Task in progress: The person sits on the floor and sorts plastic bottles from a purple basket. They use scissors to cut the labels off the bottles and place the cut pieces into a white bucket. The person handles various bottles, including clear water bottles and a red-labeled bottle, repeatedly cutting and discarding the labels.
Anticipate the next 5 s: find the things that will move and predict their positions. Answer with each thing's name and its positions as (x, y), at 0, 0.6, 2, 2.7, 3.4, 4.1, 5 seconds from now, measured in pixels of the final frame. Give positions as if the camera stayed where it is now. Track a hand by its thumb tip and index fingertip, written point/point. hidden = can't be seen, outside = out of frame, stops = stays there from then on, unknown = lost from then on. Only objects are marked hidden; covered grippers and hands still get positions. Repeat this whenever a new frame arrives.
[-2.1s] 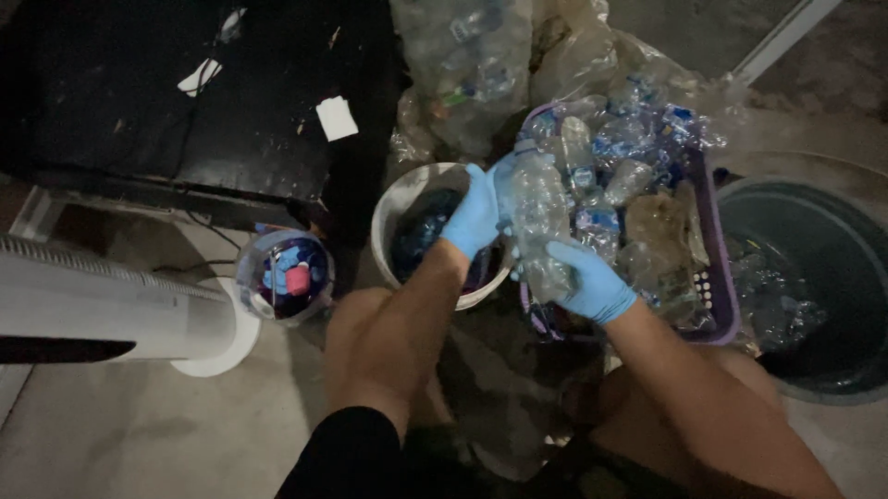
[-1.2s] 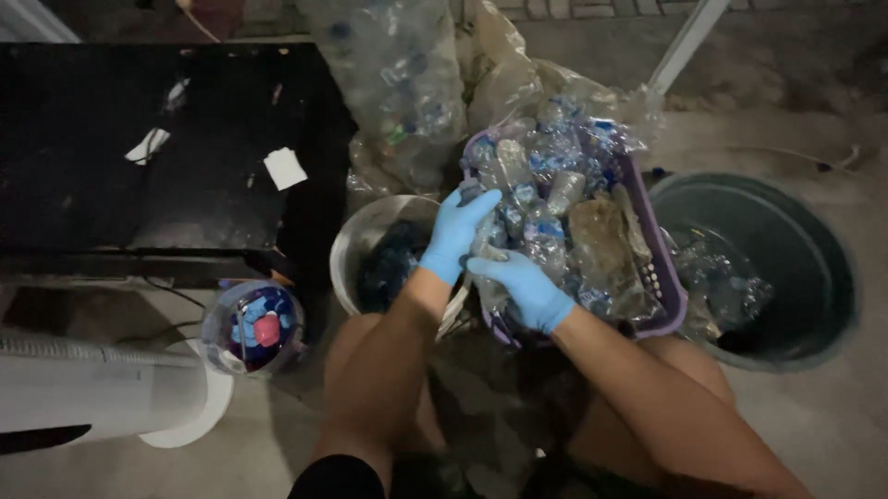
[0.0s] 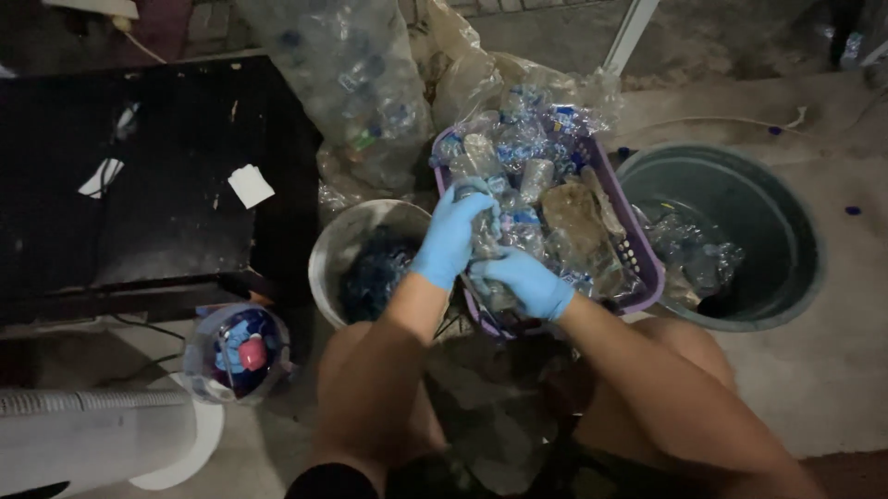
clear plastic bottle: (484, 243) (484, 246) (733, 160) (702, 248) (700, 227) hidden hidden
left hand: (496, 197)/(490, 185) (489, 204)/(483, 210) (466, 236)/(444, 208) stops
right hand: (471, 268)/(472, 271) (480, 270)/(491, 263) (676, 184)/(712, 172) (684, 274)/(691, 275) (674, 252)/(682, 253) (573, 232)/(583, 222) (656, 230)/(657, 229)

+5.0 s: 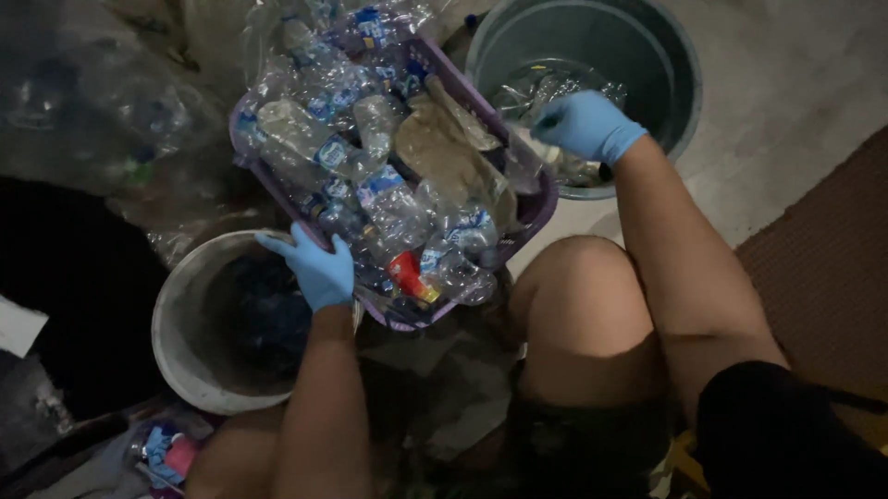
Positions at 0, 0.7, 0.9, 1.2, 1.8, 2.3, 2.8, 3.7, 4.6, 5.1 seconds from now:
cloudy beige plastic bottle: (462, 116) (462, 116) (462, 116) (461, 114) (467, 56) (300, 177) (350, 264) (354, 239) (357, 275) (352, 246)
small clear plastic cup: (524, 159) (573, 155) (601, 116) hidden hidden hidden hidden hidden hidden hidden
left hand: (335, 238)/(302, 224) (339, 236)/(301, 219) (340, 237)/(303, 219) (340, 236)/(299, 219) (348, 234)/(305, 216) (191, 224)/(231, 176) (262, 264)/(295, 232) (323, 212)/(313, 212) (233, 299)/(286, 236) (308, 214)/(307, 225)
right hand: (535, 136)/(536, 132) (583, 148)/(589, 149) (584, 125)/(598, 117) (497, 150)/(488, 111) (508, 96)/(508, 77) (363, 283)/(374, 280) (383, 279)/(323, 329) (344, 312)/(356, 287) (343, 304)/(363, 322) (329, 300)/(338, 289)

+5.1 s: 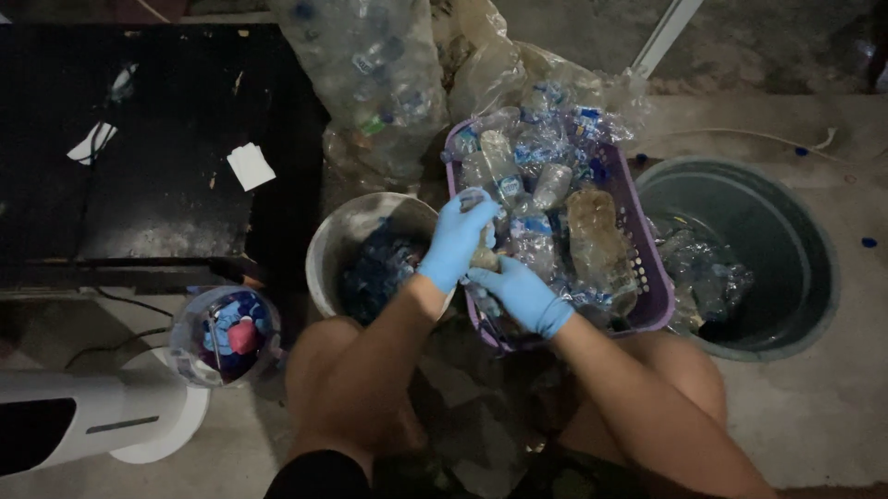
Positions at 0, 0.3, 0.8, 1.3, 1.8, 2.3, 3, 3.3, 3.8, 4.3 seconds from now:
cloudy beige plastic bottle: (481, 252) (488, 256) (483, 243) (471, 254) (479, 257) (488, 211) (744, 145) (708, 231) (684, 242) hidden
left hand: (494, 204)/(488, 211) (496, 214)/(491, 212) (440, 180)/(478, 182) (482, 181)/(473, 200) (479, 200)/(473, 218) (470, 158)/(466, 158) (492, 241)/(474, 211) (489, 243)/(484, 214) (490, 243)/(482, 221) (487, 246)/(479, 222)
right hand: (466, 271)/(471, 269) (482, 282)/(493, 273) (477, 268)/(471, 282) (452, 275)/(455, 275) (476, 282)/(486, 275) (483, 249)/(484, 250) (697, 190)/(702, 177) (688, 248)/(701, 258) (673, 239)/(679, 253) (641, 197)/(656, 180)

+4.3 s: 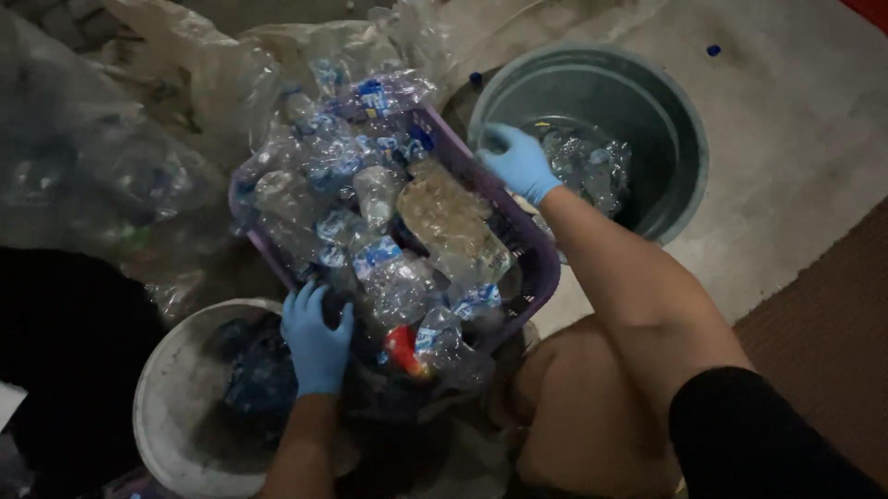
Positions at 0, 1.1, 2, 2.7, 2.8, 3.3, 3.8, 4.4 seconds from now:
large brown-stained plastic bottle: (452, 226) (326, 369) (317, 385) (361, 415) (358, 425) (353, 412) (382, 435) (360, 386)
printed bottle label: hidden hidden hidden (291, 387) (290, 404) (307, 385) (305, 411) (320, 357)
left hand: (348, 306)/(325, 287) (285, 310)/(297, 293) (289, 360)/(278, 333) (193, 366)/(192, 322) (196, 367)/(211, 328) (235, 361)/(243, 334) (204, 406)/(220, 357) (247, 354)/(243, 325)
right hand: (478, 158)/(483, 130) (305, 414)/(280, 430) (316, 436)/(286, 411) (315, 380)/(313, 367) (314, 390)/(313, 381) (322, 366)/(338, 351) (314, 406)/(313, 400) (341, 332)/(358, 324)

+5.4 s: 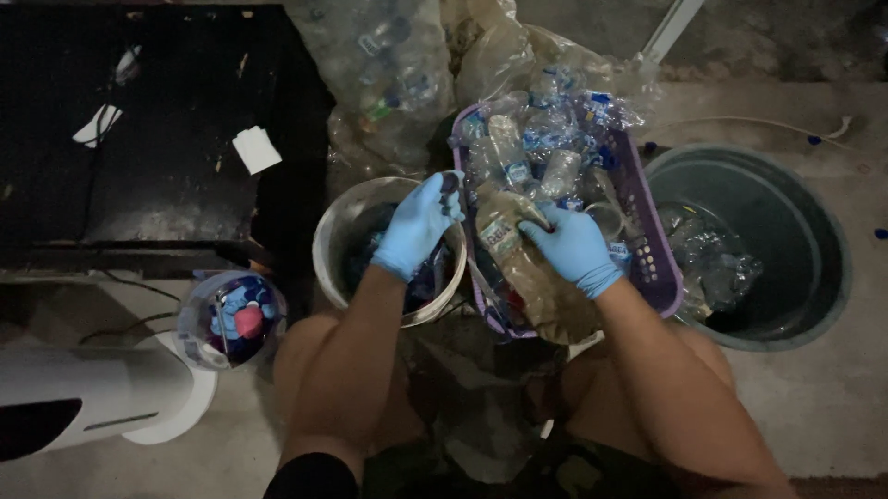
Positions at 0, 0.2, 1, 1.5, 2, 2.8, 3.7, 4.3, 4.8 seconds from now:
large brown-stained plastic bottle: (534, 266) (529, 263) (515, 267) (529, 263) (528, 280) (517, 275) (478, 244) (455, 243) (452, 237)
printed bottle label: (498, 236) (492, 229) (481, 238) (495, 237) (489, 247) (506, 235) (475, 186) (450, 194) (448, 193)
left hand: (445, 178)/(461, 175) (428, 182)/(437, 168) (219, 309)/(210, 296) (242, 295)/(214, 298) (281, 311)/(274, 312) (411, 253)/(405, 242) (451, 164)/(464, 164) (438, 183)/(444, 174) (441, 186)/(451, 159)
right hand: (524, 230)/(540, 231) (520, 225)/(533, 224) (501, 232)/(524, 229) (513, 229)/(534, 229) (509, 240)/(522, 232) (516, 254)/(520, 243) (551, 256)/(561, 248) (509, 306)/(515, 302) (523, 279)/(505, 267)

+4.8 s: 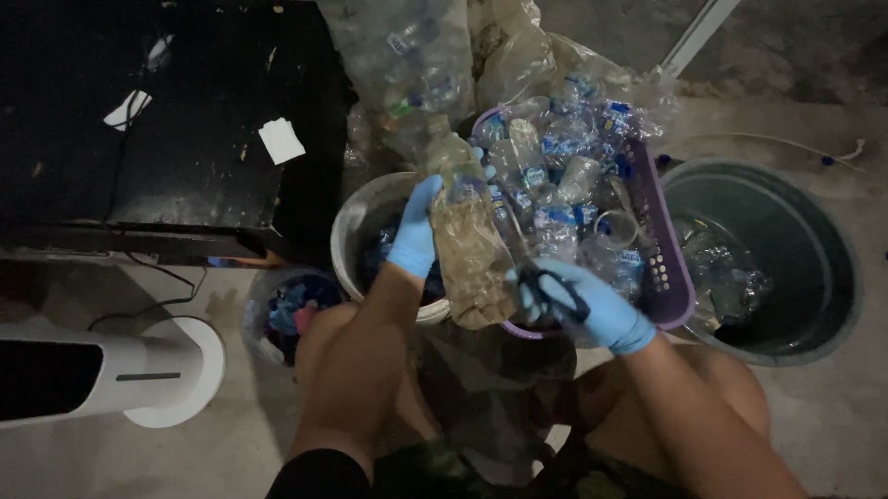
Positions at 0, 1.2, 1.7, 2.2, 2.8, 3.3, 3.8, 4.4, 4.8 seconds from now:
large brown-stained plastic bottle: (465, 233) (471, 236) (462, 229) (434, 205) (450, 210) (484, 241) (517, 242) stops
dark-handled scissors: (530, 270) (519, 269) (520, 270) (525, 288) (509, 298) hidden hidden hidden hidden
printed bottle label: (463, 190) (467, 199) (459, 189) (420, 161) (441, 171) (483, 208) (517, 200) (493, 191) (491, 206)
left hand: (458, 182)/(468, 158) (451, 188)/(461, 169) (432, 187)/(444, 174) (403, 145)/(422, 136) (433, 161)/(438, 139) (479, 191)/(480, 183) (521, 218)/(504, 177) (493, 194)/(490, 191) (489, 194)/(488, 187)
right hand: (531, 276)/(515, 264) (512, 280)/(502, 270) (510, 283)/(502, 274) (528, 301)/(536, 296) (524, 306)/(526, 311) (530, 219)/(526, 208) (535, 210)/(539, 213) (542, 208)/(547, 219) (546, 212)/(548, 222)

